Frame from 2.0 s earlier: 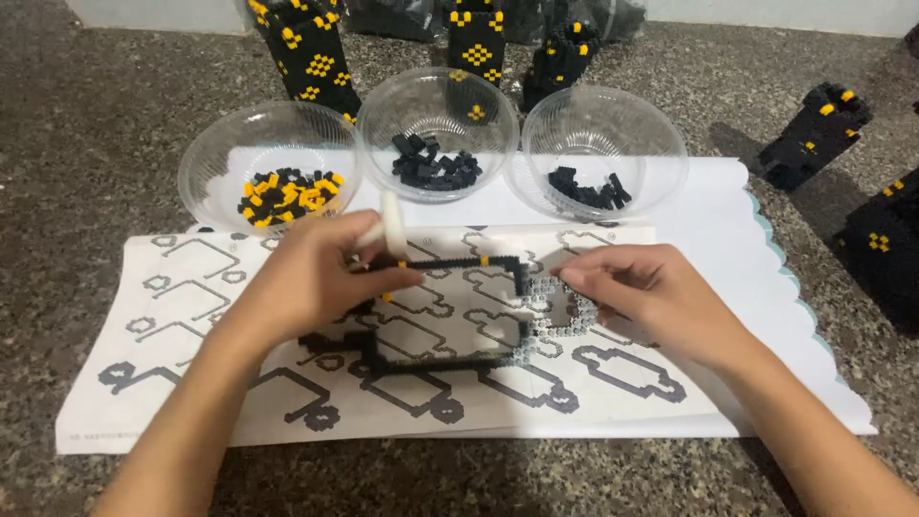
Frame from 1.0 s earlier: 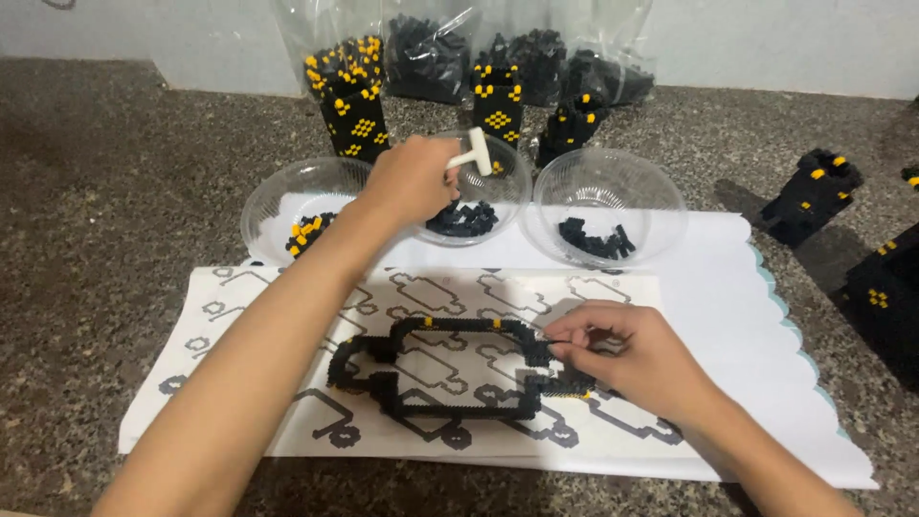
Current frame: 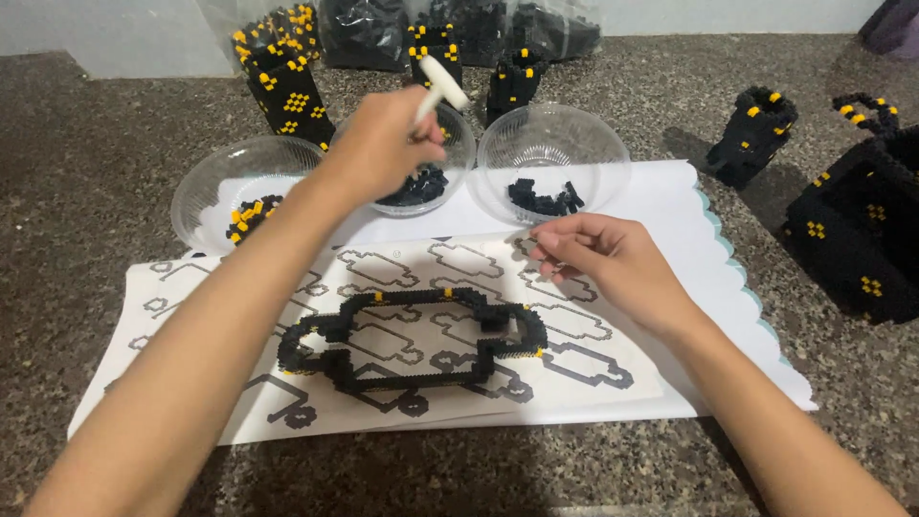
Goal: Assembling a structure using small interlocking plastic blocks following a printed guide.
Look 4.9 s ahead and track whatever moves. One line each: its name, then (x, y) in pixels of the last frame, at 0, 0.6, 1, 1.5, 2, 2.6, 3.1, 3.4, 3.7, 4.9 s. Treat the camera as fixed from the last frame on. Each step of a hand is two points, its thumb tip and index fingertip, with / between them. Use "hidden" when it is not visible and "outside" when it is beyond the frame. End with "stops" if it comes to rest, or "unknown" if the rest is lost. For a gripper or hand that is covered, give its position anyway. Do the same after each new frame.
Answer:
black block frame with yellow accents: (412, 340) (412, 340) (412, 340) (399, 356) (405, 350) (405, 350) (403, 357) stops
small white plastic hammer: (438, 89) (443, 122) (444, 134) (425, 96) (414, 213) (459, 267) (469, 292) stops
small black block: hidden hidden hidden (433, 146) (465, 255) (506, 287) (535, 269) (542, 282) (530, 310) (524, 311)
left hand: (441, 154)/(424, 145) (420, 143)/(417, 152) (413, 150)/(415, 158) (425, 152)/(401, 150) (463, 263)/(463, 245) (479, 288)/(499, 262) (468, 352)/(429, 322) stops
right hand: (544, 239)/(529, 239) (545, 241)/(532, 237) (538, 338)/(514, 281) (513, 395)/(487, 300) (531, 357)/(518, 310) (517, 311)/(512, 297) (545, 267)/(539, 261) (547, 273)/(543, 276) (533, 302)/(523, 305) (540, 318)/(518, 307)

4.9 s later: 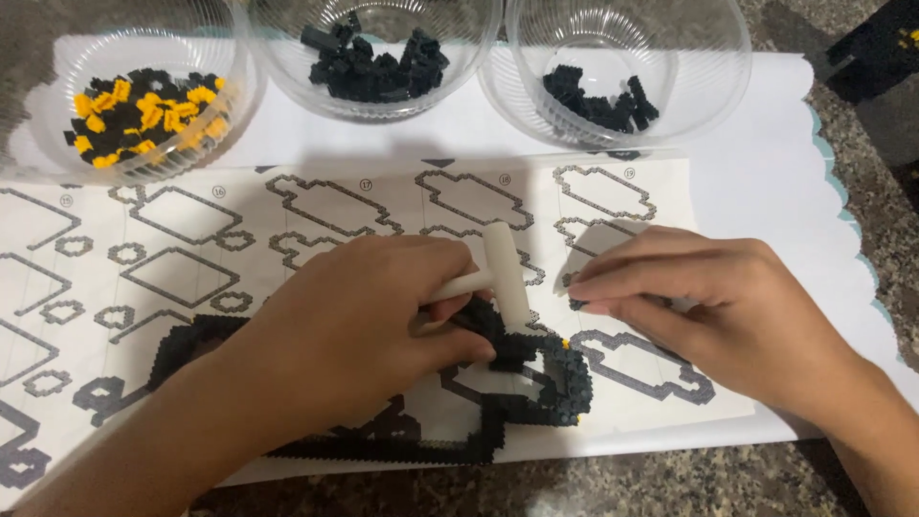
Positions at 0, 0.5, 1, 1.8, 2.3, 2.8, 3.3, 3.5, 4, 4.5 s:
black block frame with yellow accents: (376, 385) (377, 385) (379, 383) (381, 375) (377, 377) (377, 377) (377, 377) (380, 374) (368, 364) (385, 381)
small white plastic hammer: (495, 277) (497, 277) (496, 276) (497, 237) (465, 239) (360, 260) stops
small black block: (577, 303) (571, 315) (568, 317) (595, 337) (611, 307) (639, 316) (563, 253) (586, 288) (579, 275) (608, 224)
left hand: (484, 352)/(421, 328) (484, 352)/(421, 328) (484, 350)/(421, 325) (493, 307)/(442, 286) (414, 242)/(433, 191) (660, 354)/(624, 265) (568, 269)/(573, 252) (588, 292)/(602, 283) (582, 294)/(594, 270) (617, 246)/(653, 216)
right hand: (604, 316)/(568, 296) (605, 332)/(568, 310) (597, 334)/(578, 301) (612, 349)/(608, 312) (621, 336)/(618, 247) (623, 335)/(668, 214) (590, 482)/(546, 307) (575, 443)/(543, 339) (583, 391)/(563, 294) (587, 411)/(576, 329)

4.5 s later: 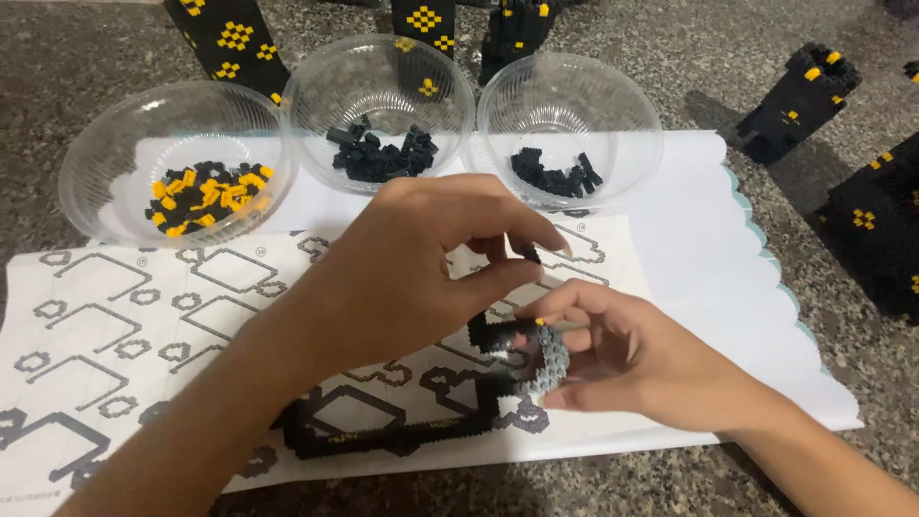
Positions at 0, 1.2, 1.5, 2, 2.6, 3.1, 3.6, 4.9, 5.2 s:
black block frame with yellow accents: (391, 388) (401, 431) (398, 428) (399, 429) (403, 432) (403, 423) (424, 450) (454, 440) (454, 449)
small black block: (530, 256) (556, 283) (544, 301) (536, 349) (539, 368) (554, 345) (574, 389) (609, 389) (605, 394)
left hand: (536, 269)/(556, 250) (549, 290)/(572, 288) (540, 312)/(555, 314) (530, 360)/(549, 355) (539, 368)/(554, 365) (533, 350)/(551, 336) (510, 314)/(522, 301) (431, 263)/(434, 263) (437, 263)/(440, 265)
right hand: (545, 403)/(533, 340) (560, 444)/(518, 374) (557, 428)/(511, 375) (556, 426)/(538, 392) (549, 422)/(522, 410) (569, 424)/(553, 399) (602, 450)/(551, 373) (609, 398)/(589, 372) (611, 399)/(554, 337)

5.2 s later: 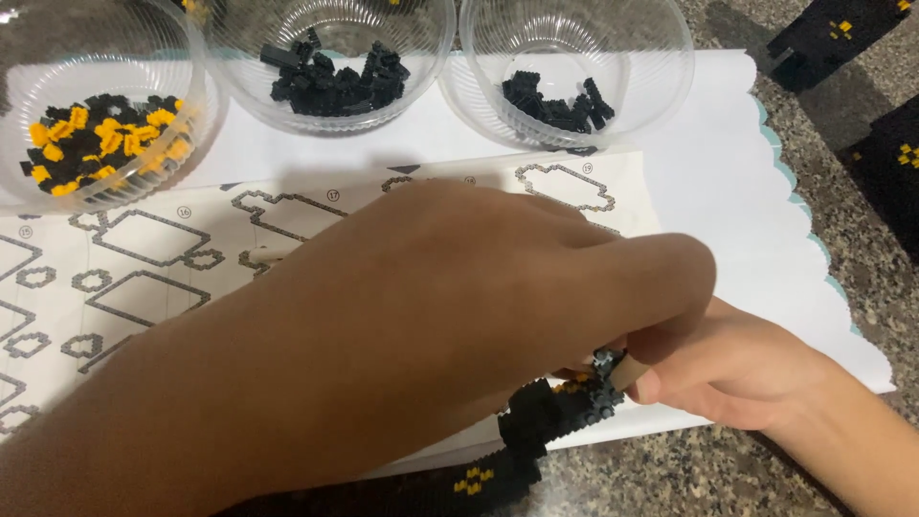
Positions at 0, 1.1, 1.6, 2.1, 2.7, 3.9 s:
black block frame with yellow accents: (438, 452) (416, 472) (407, 472) (395, 468) (392, 468) (398, 461)
left hand: (413, 218)/(416, 220) (524, 294)/(556, 332) (547, 305)/(555, 342) (527, 311)/(560, 342) (486, 297)/(534, 352) (461, 294)/(528, 344)
right hand: (631, 390)/(555, 309) (673, 329)/(628, 305) (630, 341)/(589, 316) (598, 359)/(548, 303) (596, 357)/(550, 310) (599, 342)/(562, 310)

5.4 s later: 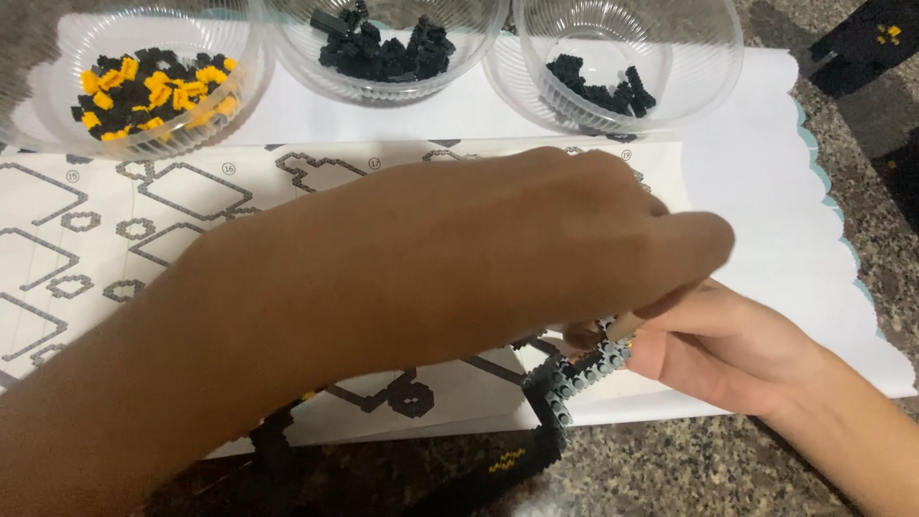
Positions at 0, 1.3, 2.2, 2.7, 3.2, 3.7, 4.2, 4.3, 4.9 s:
left hand: (584, 259)/(609, 290) (539, 265)/(585, 305) (549, 282)/(584, 305) (535, 275)/(579, 312) (563, 293)/(598, 323) (596, 296)/(624, 281) (586, 283)/(613, 259) (585, 283)/(611, 259) (589, 286)/(610, 277)
right hand: (613, 316)/(568, 279) (623, 313)/(577, 284) (609, 318)/(562, 298) (602, 314)/(560, 287) (604, 309)/(568, 292) (619, 297)/(566, 293) (616, 291)/(593, 305) (620, 290)/(570, 295) (621, 296)/(574, 293)

